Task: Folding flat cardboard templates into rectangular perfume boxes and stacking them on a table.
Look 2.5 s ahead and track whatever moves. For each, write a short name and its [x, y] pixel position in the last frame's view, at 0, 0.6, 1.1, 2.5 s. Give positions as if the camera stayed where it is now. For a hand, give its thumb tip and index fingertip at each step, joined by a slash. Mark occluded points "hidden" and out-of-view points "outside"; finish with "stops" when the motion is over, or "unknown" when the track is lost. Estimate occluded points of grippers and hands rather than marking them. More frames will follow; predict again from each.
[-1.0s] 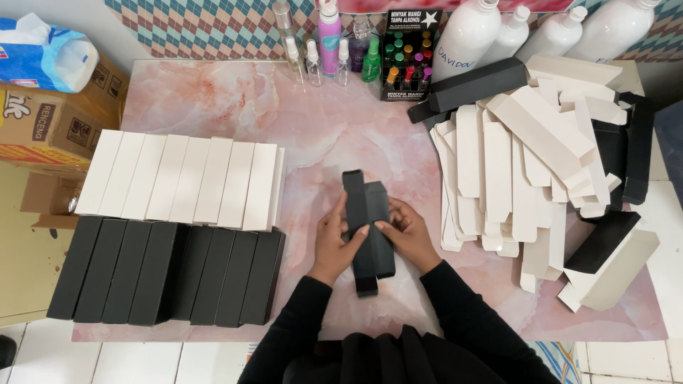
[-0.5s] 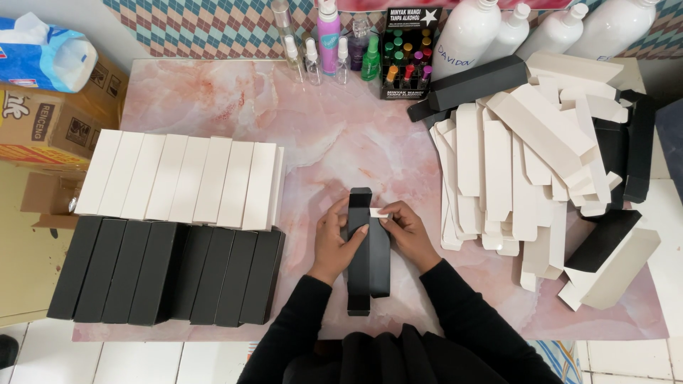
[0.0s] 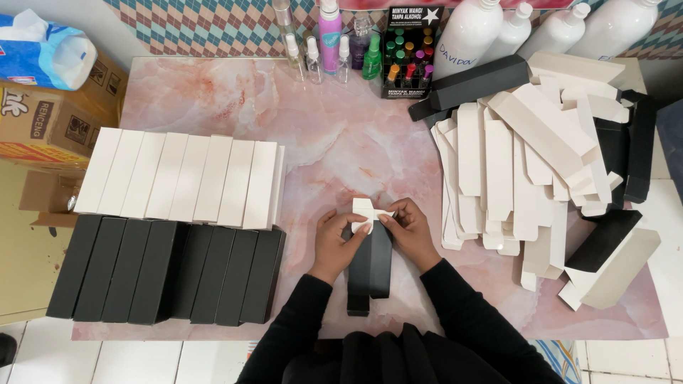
black cardboard perfume box template: [369, 257] [370, 263] [372, 264] [361, 233]
left hand: [368, 228]/[364, 221] [359, 218]/[361, 213] [373, 233]/[367, 208] [354, 221]/[345, 206]
right hand: [382, 216]/[389, 211] [378, 221]/[378, 212] [383, 213]/[382, 215] [377, 226]/[383, 231]

